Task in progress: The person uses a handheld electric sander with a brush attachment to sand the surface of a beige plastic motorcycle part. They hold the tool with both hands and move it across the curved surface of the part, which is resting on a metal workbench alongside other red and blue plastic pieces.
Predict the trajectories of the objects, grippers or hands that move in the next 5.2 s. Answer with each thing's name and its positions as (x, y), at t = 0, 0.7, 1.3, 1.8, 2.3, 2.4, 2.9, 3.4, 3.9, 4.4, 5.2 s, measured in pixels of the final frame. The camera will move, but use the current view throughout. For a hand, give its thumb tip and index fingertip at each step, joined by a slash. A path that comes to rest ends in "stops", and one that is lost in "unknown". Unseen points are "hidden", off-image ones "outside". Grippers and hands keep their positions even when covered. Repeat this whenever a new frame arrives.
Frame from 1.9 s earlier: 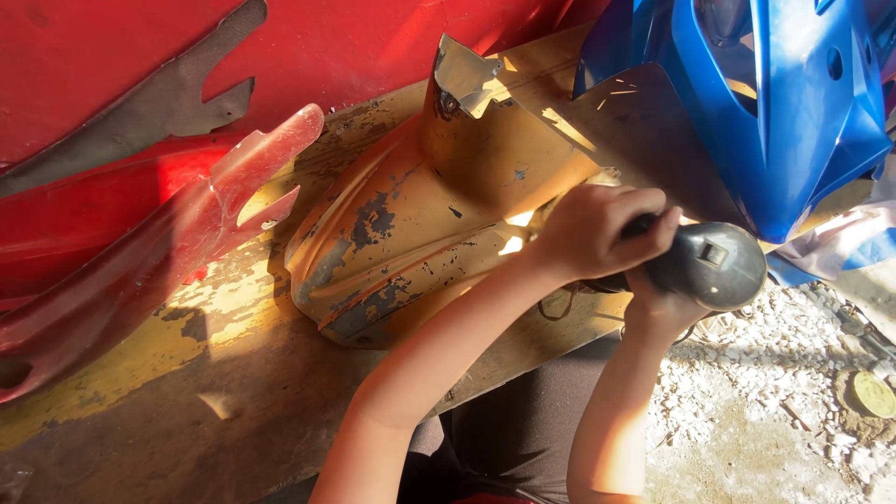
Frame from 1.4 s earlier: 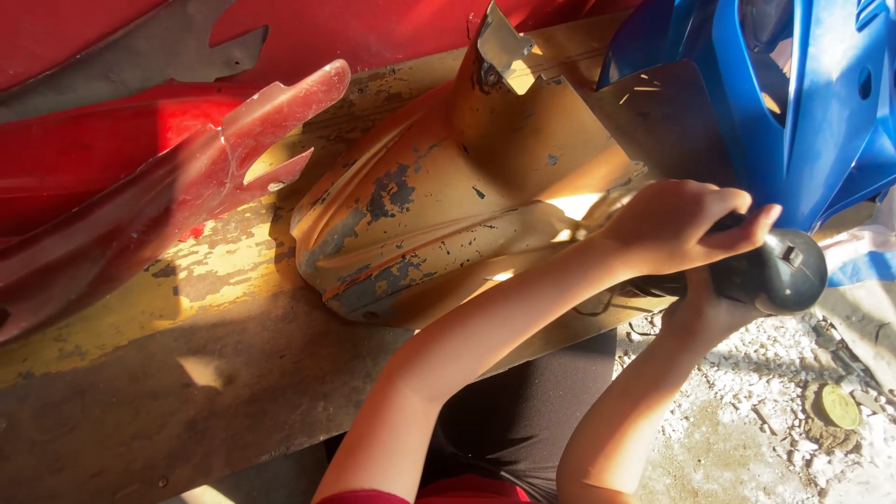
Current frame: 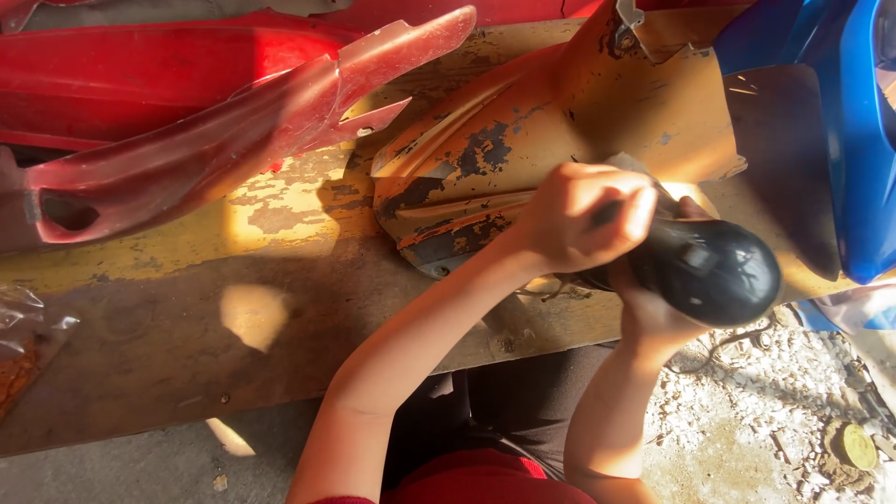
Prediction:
left hand: (641, 198)/(626, 207) (466, 113)/(483, 141) (414, 117)/(455, 147) (400, 127)/(442, 156) (343, 135)/(392, 163) (340, 148)/(391, 174) (294, 161)/(355, 182) (280, 185)/(344, 197) (443, 307)/(465, 280) (535, 344)/(524, 315) (689, 381)/(664, 345)
right hand: (608, 248)/(699, 219) (510, 217)/(573, 135) (486, 223)/(539, 135) (466, 228)/(519, 141) (429, 227)/(470, 153) (426, 238)/(472, 157) (387, 238)/(426, 170) (396, 239)/(413, 179) (521, 294)/(547, 282) (572, 322)/(603, 318) (677, 384)/(712, 347)

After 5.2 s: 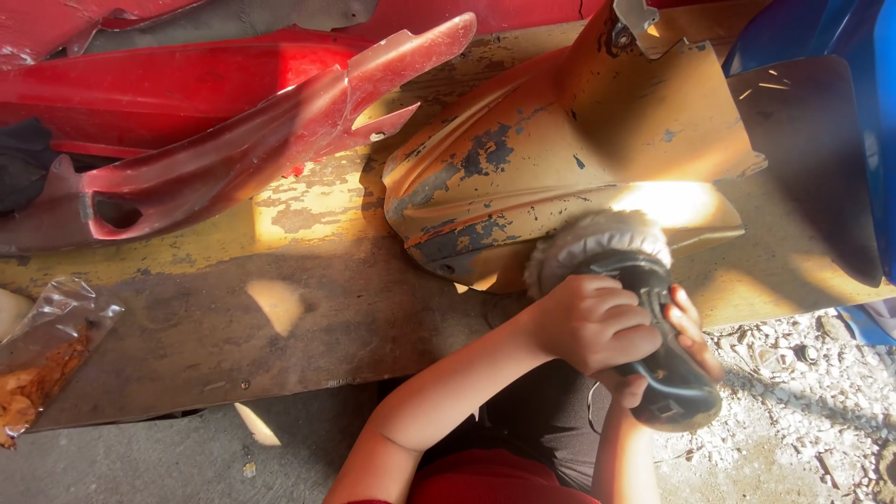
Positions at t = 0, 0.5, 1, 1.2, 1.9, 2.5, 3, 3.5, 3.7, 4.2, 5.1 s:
left hand: (649, 373)/(630, 337) (682, 360)/(667, 329) (735, 352)/(710, 319) (768, 346)/(741, 306) (801, 323)/(779, 289) (867, 263)/(834, 244) (891, 185)/(849, 193) (833, 223)/(822, 203) (798, 215)/(786, 198) (765, 177)/(758, 166) (617, 97)/(604, 128)
right hand: (650, 378)/(690, 342) (687, 360)/(709, 336) (728, 339)/(733, 322) (758, 338)/(766, 307) (787, 331)/(773, 278) (743, 264)/(836, 261) (769, 242)/(873, 236) (776, 225)/(880, 237) (747, 227)/(842, 232) (711, 199)/(815, 189) (610, 202)/(701, 159)

